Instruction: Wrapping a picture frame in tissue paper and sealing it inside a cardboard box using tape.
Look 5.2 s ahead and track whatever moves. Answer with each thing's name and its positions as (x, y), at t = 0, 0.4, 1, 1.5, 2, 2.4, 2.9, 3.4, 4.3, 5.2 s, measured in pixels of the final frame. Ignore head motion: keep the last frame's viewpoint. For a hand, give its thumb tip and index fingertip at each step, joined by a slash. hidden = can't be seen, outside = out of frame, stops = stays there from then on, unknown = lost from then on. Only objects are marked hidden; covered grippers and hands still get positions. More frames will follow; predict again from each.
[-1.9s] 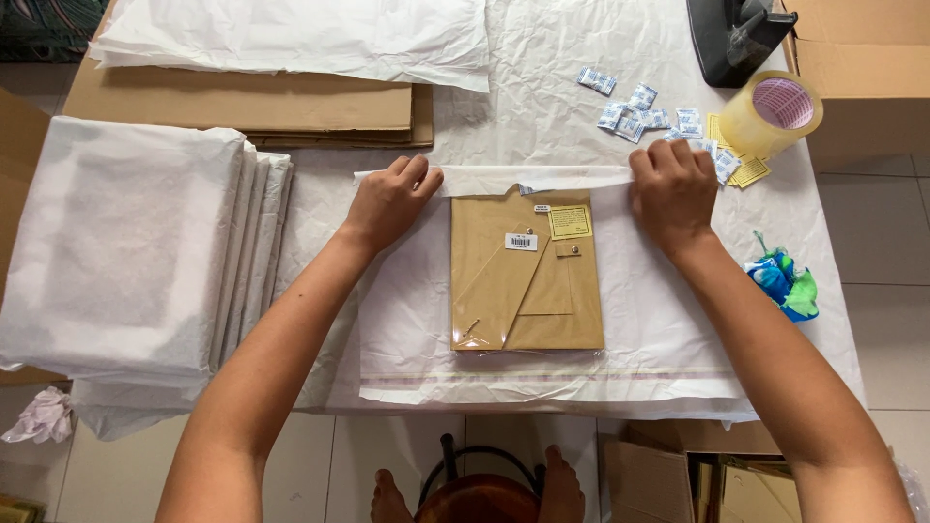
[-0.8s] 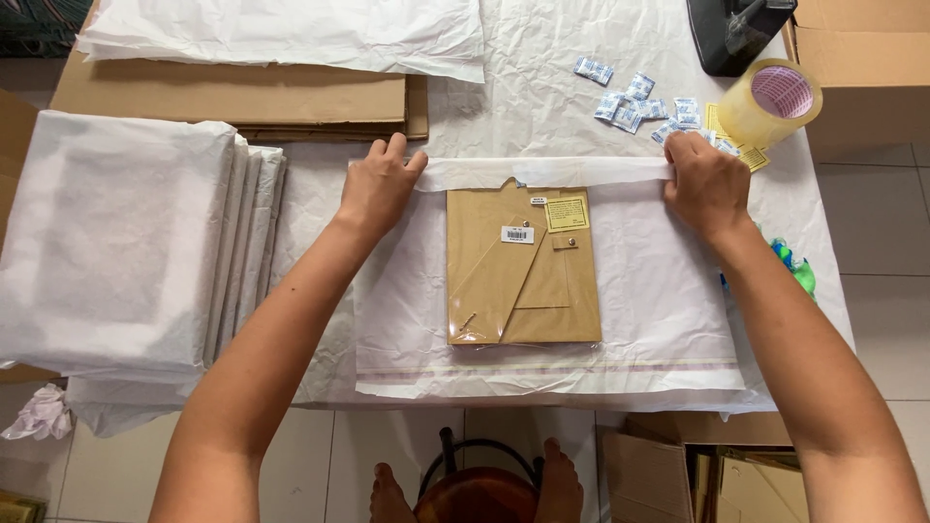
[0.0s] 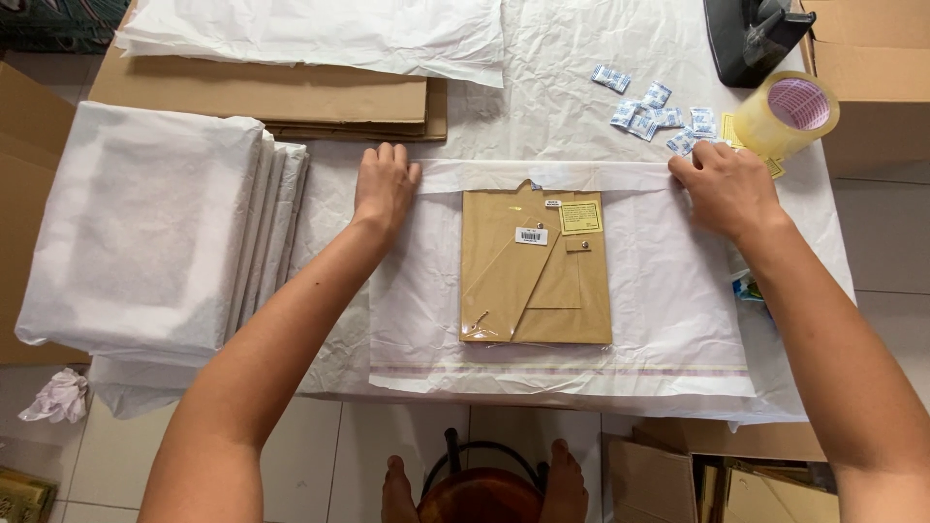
white tissue paper sheet: (557, 279) (556, 279) (557, 279) (556, 279) (553, 277) (552, 276) (549, 274) (546, 273) (554, 267) (546, 250)
left hand: (392, 190)/(401, 173) (402, 185)/(392, 177) (398, 164)/(386, 161) (411, 191)/(445, 160) (416, 196)/(432, 174) (505, 198)/(524, 158) (513, 211)/(514, 182) (513, 206)/(513, 189) (511, 205)/(516, 182) (479, 341)/(532, 214)
right hand: (695, 180)/(684, 170) (648, 153)/(686, 174) (678, 166)/(695, 174) (651, 189)/(639, 167) (643, 198)/(630, 180) (635, 204)/(619, 184) (549, 285)/(540, 250) (508, 394)/(527, 371) (527, 358)/(530, 355) (510, 318)/(552, 305)

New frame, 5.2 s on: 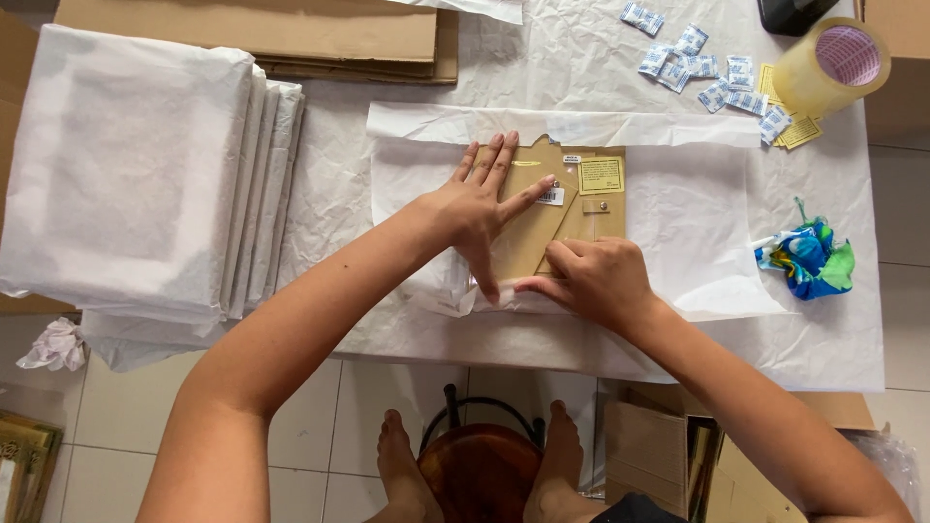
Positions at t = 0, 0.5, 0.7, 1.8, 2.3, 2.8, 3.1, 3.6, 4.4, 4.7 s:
left hand: (488, 310)/(551, 175) (466, 304)/(549, 178) (468, 304)/(549, 178) (465, 301)/(548, 178) (458, 273)/(538, 188) (467, 294)/(461, 264) (409, 315)/(397, 315) (443, 255)/(441, 236) (514, 277)/(512, 149) (537, 289)/(535, 143)
right hand: (521, 286)/(566, 274) (615, 300)/(632, 295) (643, 306)/(662, 295) (723, 274)/(746, 275) (515, 167)/(532, 120) (513, 177)/(529, 131) (512, 175)/(529, 129) (512, 174)/(528, 129) (519, 171)/(529, 136) (534, 162)/(535, 138)

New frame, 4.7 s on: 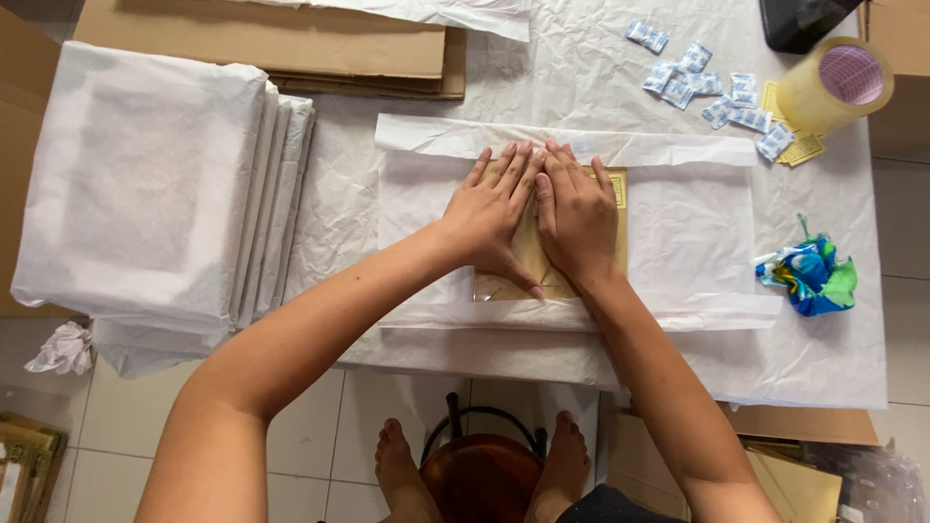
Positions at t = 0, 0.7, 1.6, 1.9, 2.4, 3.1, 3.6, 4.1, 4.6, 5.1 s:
white tissue paper sheet: (568, 227) (566, 229) (566, 231) (566, 234) (562, 229) (567, 231) (567, 229) (560, 228) (521, 223) (515, 223)
left hand: (540, 302)/(539, 158) (540, 309)/(550, 164) (545, 328)/(578, 178) (560, 321)/(578, 182) (542, 329)/(581, 187) (541, 326)/(576, 184) (542, 326)/(575, 185) (541, 326)/(575, 185) (547, 326)/(575, 188) (532, 321)/(572, 193)
right hand: (538, 176)/(539, 152) (567, 185)/(566, 155) (575, 343)/(580, 299) (571, 314)/(581, 307) (592, 276)/(603, 271) (645, 321)/(662, 318) (669, 305)/(677, 314) (637, 301)/(659, 306) (599, 314)/(602, 279) (605, 323)/(603, 296)

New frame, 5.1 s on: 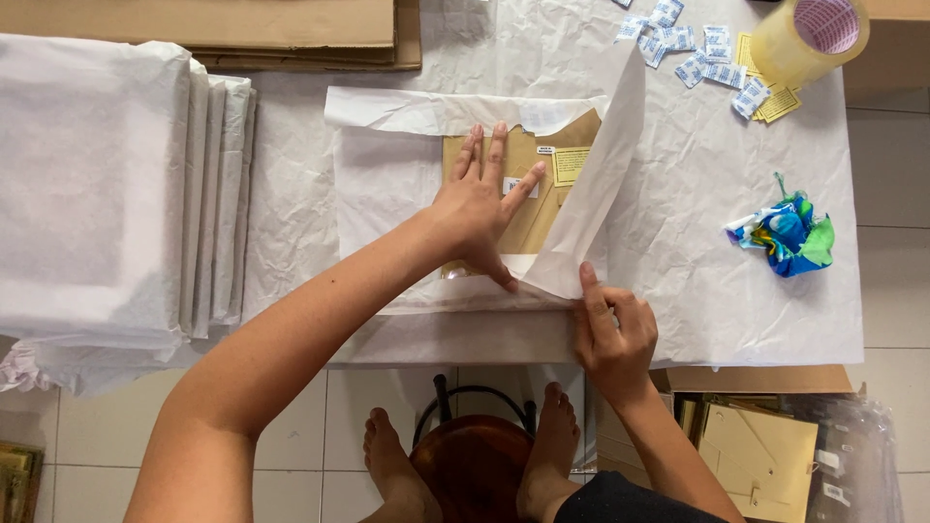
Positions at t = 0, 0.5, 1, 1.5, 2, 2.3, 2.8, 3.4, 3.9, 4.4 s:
left hand: (510, 301)/(544, 163) (508, 258)/(533, 166) (531, 301)/(547, 134) (524, 292)/(528, 128) (530, 289)/(510, 126) (530, 257)/(505, 117) (537, 209)/(526, 142) (510, 234)/(514, 157) (504, 288)/(508, 164) (465, 261)/(463, 218)
right hand: (585, 297)/(582, 270) (551, 311)/(537, 287) (550, 308)/(536, 287) (603, 101)/(606, 92) (553, 100)/(560, 102) (547, 103)/(560, 103) (542, 111)/(546, 73) (518, 206)/(536, 156) (504, 236)/(524, 180) (479, 151)/(487, 105)

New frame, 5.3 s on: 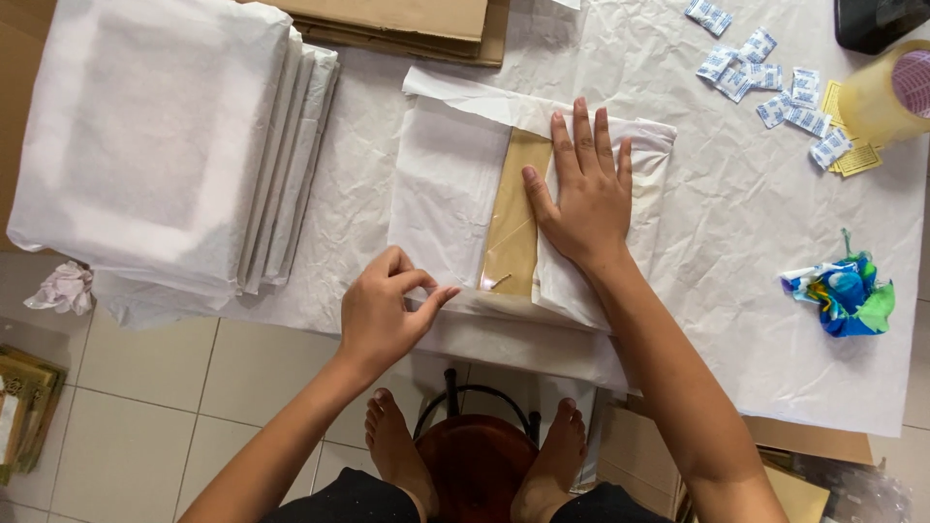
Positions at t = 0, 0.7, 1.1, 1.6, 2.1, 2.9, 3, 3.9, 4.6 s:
white tissue paper sheet: (526, 203) (526, 206) (523, 205) (520, 200) (518, 200) (518, 200) (517, 202) (553, 204) (580, 171)
left hand: (451, 291)/(432, 297) (453, 269)/(439, 274) (450, 260)/(438, 269) (430, 257)/(403, 246) (499, 332)/(503, 284) (443, 321)/(441, 323) (427, 315)/(426, 320) (455, 274)/(472, 271) (498, 239)/(556, 221)
right hand: (526, 168)/(554, 113) (526, 176)/(540, 122) (514, 269)/(521, 158) (498, 278)/(516, 158) (498, 269)/(516, 159) (500, 290)/(507, 169) (500, 290)/(507, 170) (500, 282)/(506, 163) (535, 213)/(552, 120)

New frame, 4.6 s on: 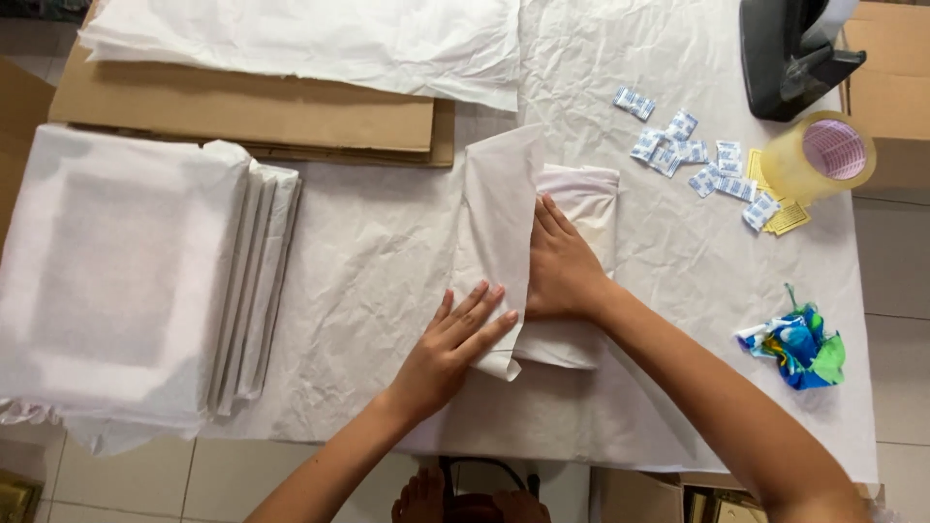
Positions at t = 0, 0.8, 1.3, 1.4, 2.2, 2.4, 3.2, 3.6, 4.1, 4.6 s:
white tissue paper sheet: (530, 261) (540, 253) (536, 254) (536, 255) (538, 254) (537, 254) (537, 259) (536, 250) (539, 245) (543, 246)
left hand: (461, 333)/(511, 317) (489, 330)/(530, 309) (507, 350)/(536, 320) (528, 374)/(536, 319) (563, 318)/(545, 245) (525, 272)/(540, 249) (530, 273)/(538, 242) (527, 274)/(539, 242) (531, 286)/(548, 234) (548, 339)/(555, 235)
right hand: (496, 300)/(500, 215) (549, 245)/(523, 198) (538, 159)/(542, 162) (546, 164)/(546, 172) (545, 172)/(546, 190) (546, 170)/(548, 186) (505, 352)/(487, 331) (508, 326)/(497, 348) (522, 338)/(531, 331) (534, 329)/(542, 332)

